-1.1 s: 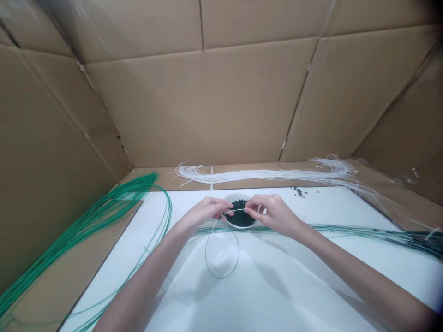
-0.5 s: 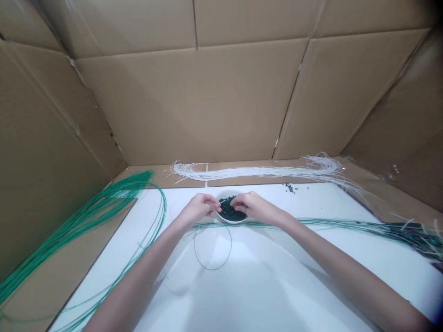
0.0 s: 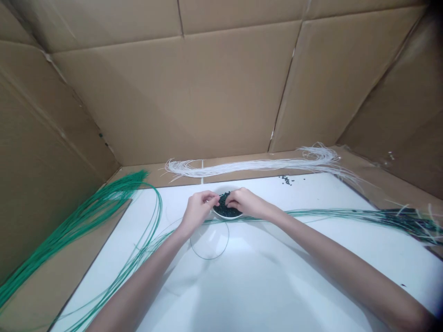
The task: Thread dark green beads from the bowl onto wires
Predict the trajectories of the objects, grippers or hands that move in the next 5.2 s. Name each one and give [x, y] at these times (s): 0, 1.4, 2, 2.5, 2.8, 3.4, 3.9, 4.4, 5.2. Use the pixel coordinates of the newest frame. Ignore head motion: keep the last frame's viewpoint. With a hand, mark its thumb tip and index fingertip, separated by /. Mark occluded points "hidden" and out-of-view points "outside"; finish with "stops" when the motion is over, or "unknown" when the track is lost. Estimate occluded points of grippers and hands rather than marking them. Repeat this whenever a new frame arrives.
left hand: [219, 198]/[220, 201] [224, 200]/[226, 202] [226, 200]/[229, 201] [223, 204]/[228, 206] [223, 203]/[227, 205] [224, 202]/[227, 204] [221, 196]/[224, 198] [226, 199]/[229, 201] [225, 199]/[229, 202]
right hand: [230, 205]/[226, 211] [231, 197]/[226, 195] [233, 198]/[229, 196] [232, 200]/[226, 199] [233, 200]/[227, 200] [233, 199]/[228, 199] [236, 193]/[231, 186] [236, 194]/[233, 191] [235, 195]/[233, 193]

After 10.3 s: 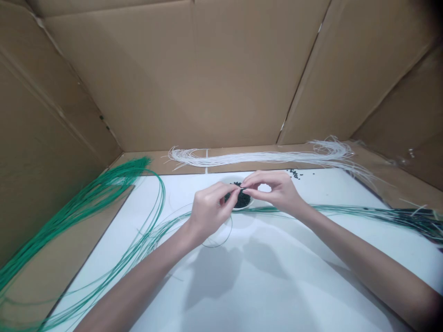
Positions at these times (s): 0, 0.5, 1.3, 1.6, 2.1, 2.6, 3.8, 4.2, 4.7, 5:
thin green wire with white tip: [217, 246] [217, 246] [217, 247] [214, 253] [217, 251] [221, 256] [220, 248] [221, 244] stops
left hand: [237, 192]/[240, 193] [238, 194]/[241, 193] [239, 195]/[243, 193] [238, 196]/[238, 196] [222, 174]/[221, 174] [223, 176]/[224, 178] [220, 189]/[224, 190] [225, 186]/[226, 191] [225, 192]/[226, 191] [227, 195]/[228, 196]
right hand: [247, 192]/[243, 190] [246, 192]/[242, 192] [248, 192]/[247, 196] [246, 193]/[245, 197] [213, 197]/[210, 205] [210, 239]/[209, 236] [236, 206]/[233, 204] [236, 196]/[233, 198] [239, 192]/[233, 192] [238, 195]/[235, 194]

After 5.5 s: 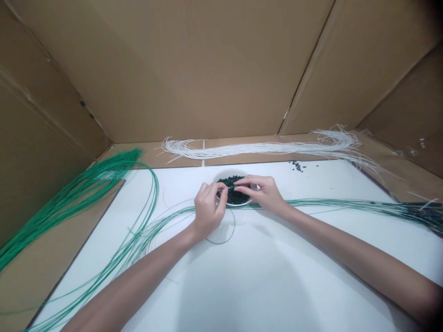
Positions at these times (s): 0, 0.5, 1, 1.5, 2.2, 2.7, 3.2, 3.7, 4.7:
left hand: [224, 191]/[227, 192] [225, 192]/[228, 192] [225, 183]/[226, 185] [221, 180]/[221, 183] [221, 192]/[224, 189] stops

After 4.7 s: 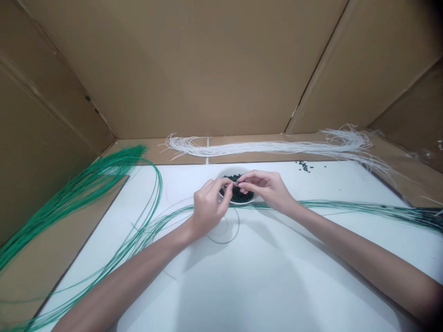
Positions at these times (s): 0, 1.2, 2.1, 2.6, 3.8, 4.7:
left hand: [230, 188]/[233, 186] [231, 190]/[234, 188] [231, 189]/[233, 189] [232, 190]/[235, 190] [229, 183]/[231, 177] [230, 185]/[231, 185]

